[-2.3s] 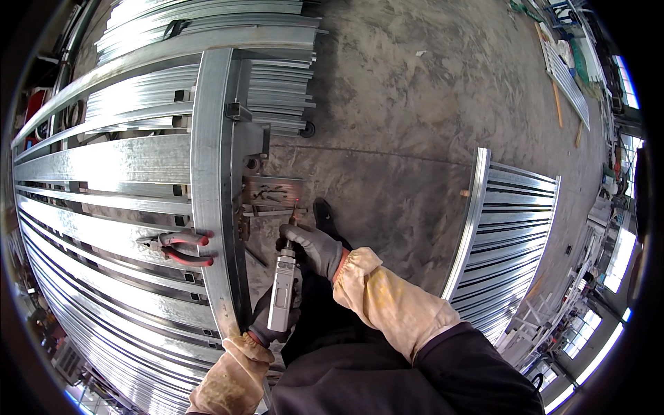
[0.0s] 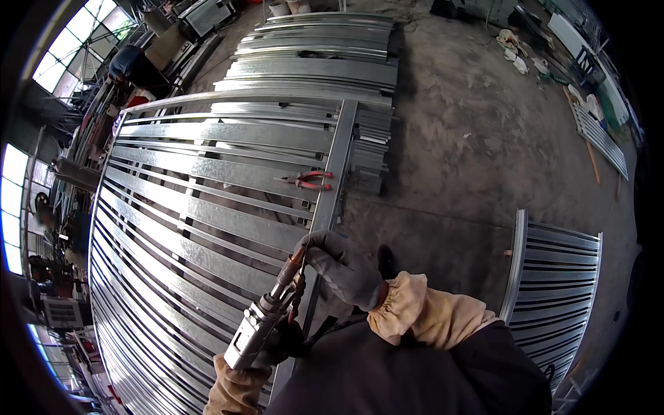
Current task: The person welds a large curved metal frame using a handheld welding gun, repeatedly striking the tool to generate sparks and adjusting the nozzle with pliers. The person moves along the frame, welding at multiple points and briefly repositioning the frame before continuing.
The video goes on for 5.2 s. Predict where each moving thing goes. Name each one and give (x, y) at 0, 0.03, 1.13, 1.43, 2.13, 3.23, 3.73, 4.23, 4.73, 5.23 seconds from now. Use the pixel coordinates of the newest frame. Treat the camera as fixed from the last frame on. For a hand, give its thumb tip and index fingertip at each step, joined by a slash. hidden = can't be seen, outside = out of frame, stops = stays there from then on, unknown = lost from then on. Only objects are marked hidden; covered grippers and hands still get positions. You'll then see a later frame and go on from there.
silver welding gun with copper nozzle: (262, 316) (263, 318) (265, 330) (264, 335) (262, 329) (348, 251) (359, 244) (362, 247) (363, 250) (359, 238)
left hand: (276, 333)/(291, 313) (276, 335)/(291, 316) (261, 328)/(285, 319) (265, 334)/(278, 322) (251, 325)/(268, 322) (355, 277)/(355, 272) (363, 272)/(363, 262) (368, 281)/(363, 270) (367, 279)/(364, 270) (366, 239)/(366, 232)
right hand: (310, 253)/(296, 251) (310, 254)/(298, 254) (293, 300)/(279, 287) (288, 303)/(275, 290) (288, 300)/(276, 290) (365, 214)/(357, 216) (375, 208)/(364, 213) (376, 207)/(370, 214) (370, 216)/(363, 220) (370, 214)/(363, 216)

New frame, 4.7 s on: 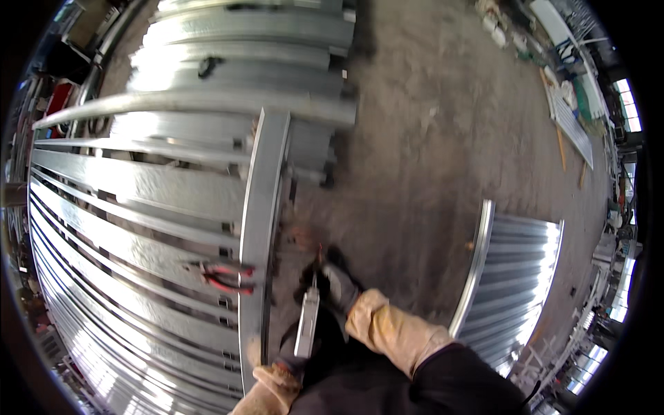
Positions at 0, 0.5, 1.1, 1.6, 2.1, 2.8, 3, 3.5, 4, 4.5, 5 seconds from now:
silver welding gun with copper nozzle: (310, 308) (304, 311) (272, 353) (229, 411) outside outside outside outside outside outside outside
left hand: (319, 338)/(314, 325) (313, 328)/(312, 316) (293, 380)/(290, 371) outside/(256, 409) outside outside outside outside outside outside outside/(190, 407)
right hand: (315, 266)/(307, 272) (315, 265)/(306, 268) (274, 303)/(264, 304) (196, 385)/(188, 385) outside outside outside outside outside outside outside

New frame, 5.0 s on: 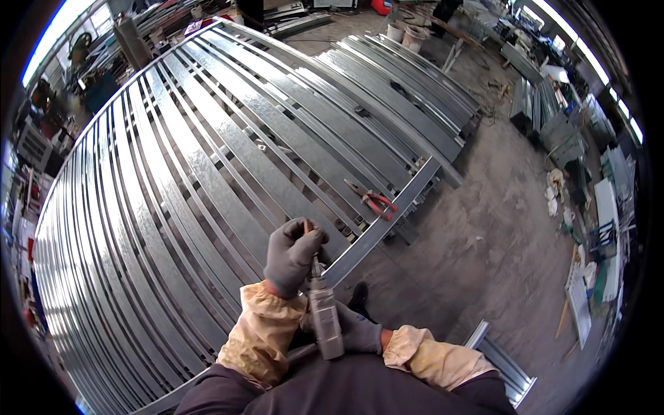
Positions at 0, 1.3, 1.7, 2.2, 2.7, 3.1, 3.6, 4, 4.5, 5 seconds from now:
silver welding gun with copper nozzle: (322, 301) (408, 243) (403, 239) (369, 238) (431, 274) (422, 277) (403, 281) (349, 279) (340, 275) (329, 253)
left hand: (318, 230)/(322, 235) (387, 209)/(389, 211) (375, 199)/(380, 203) (330, 161)/(332, 175) (411, 202)/(413, 212) (402, 205)/(402, 218) (367, 199)/(372, 214) (317, 195)/(325, 213) (313, 192)/(316, 211) (288, 182)/(297, 198)
right hand: (322, 339)/(308, 310) (423, 265)/(387, 271) (416, 260)/(379, 271) (383, 269)/(335, 290) (428, 343)/(388, 325) (428, 317)/(417, 313) (399, 234)/(387, 219) (364, 224)/(348, 233) (332, 244)/(325, 246) (375, 216)/(380, 186)

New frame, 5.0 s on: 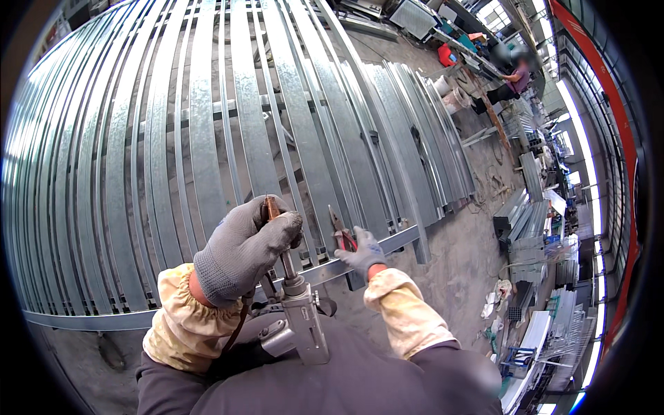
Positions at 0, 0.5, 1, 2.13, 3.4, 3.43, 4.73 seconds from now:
silver welding gun with copper nozzle: (300, 307) (307, 310) (291, 322) (285, 324) stops
red-handled pliers: (341, 232) (348, 254) (321, 275) (332, 279) (325, 285) (327, 285) (318, 279)
left hand: (295, 213)/(292, 229) (311, 217)/(305, 234) (296, 235)/(290, 248) (290, 236)/(287, 253) (287, 238)/(283, 255) (287, 237)/(283, 256) (292, 250)/(288, 257)
right hand: (338, 253)/(359, 227) (345, 277)/(339, 261) (338, 262)/(302, 249) (363, 279)/(334, 261) (346, 281)/(337, 266) (348, 283)/(340, 267) (329, 274)/(299, 266)

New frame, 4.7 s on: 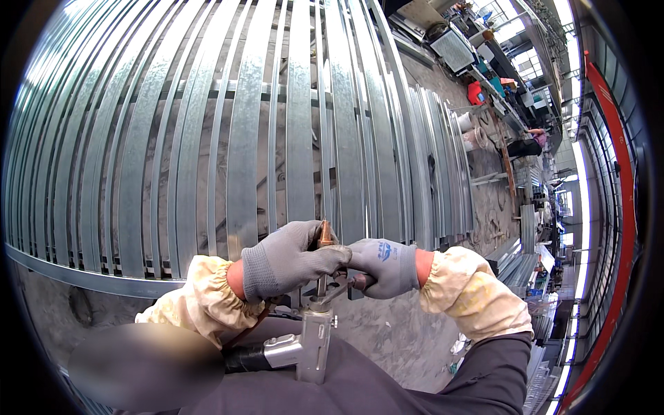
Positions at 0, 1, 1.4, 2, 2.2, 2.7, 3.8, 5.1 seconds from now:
red-handled pliers: (347, 284) (348, 288) (345, 289) (353, 296) (351, 292) (336, 288) stops
left hand: (346, 253)/(336, 258) (345, 255)/(338, 259) (344, 257)/(338, 259) (348, 254)/(335, 261) (342, 256)/(334, 257) (340, 251)/(333, 255) (341, 251)/(333, 255) (328, 228)/(329, 249)
right hand: (362, 281)/(334, 269) (363, 281)/(338, 271) (355, 281)/(332, 276) (376, 294)/(363, 284) (373, 287)/(353, 277) (340, 280)/(317, 272) stops

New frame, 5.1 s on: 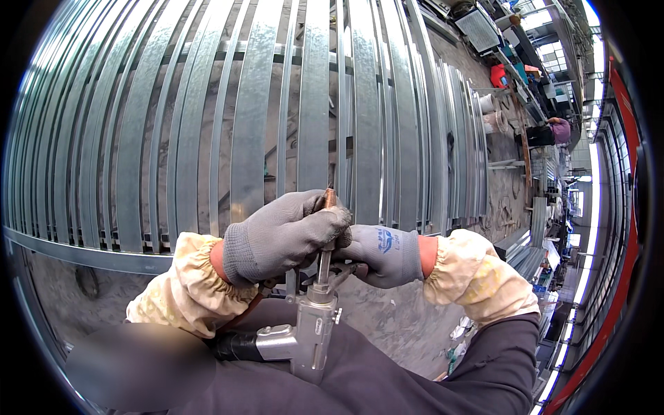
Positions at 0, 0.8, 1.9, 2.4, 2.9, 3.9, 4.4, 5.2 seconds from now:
silver welding gun with copper nozzle: (315, 314) (316, 317) (312, 320) (313, 321) (312, 320) (309, 323) (307, 323) (303, 303)
red-handled pliers: (347, 273) (352, 279) (339, 281) (345, 283) (347, 286) (345, 293) (344, 294) (361, 230)
left hand: (339, 210)/(339, 234) (346, 219)/(338, 239) (343, 223)/(341, 243) (344, 225)/(340, 246) (346, 224)/(339, 245) (344, 230)/(335, 249) (341, 232)/(331, 251) (327, 217)/(326, 222)
right hand: (350, 268)/(325, 259) (365, 274)/(341, 265) (344, 271)/(321, 263) (354, 276)/(333, 268) (357, 282)/(337, 272) (366, 292)/(336, 272) (359, 294)/(343, 278) (372, 251)/(363, 234)

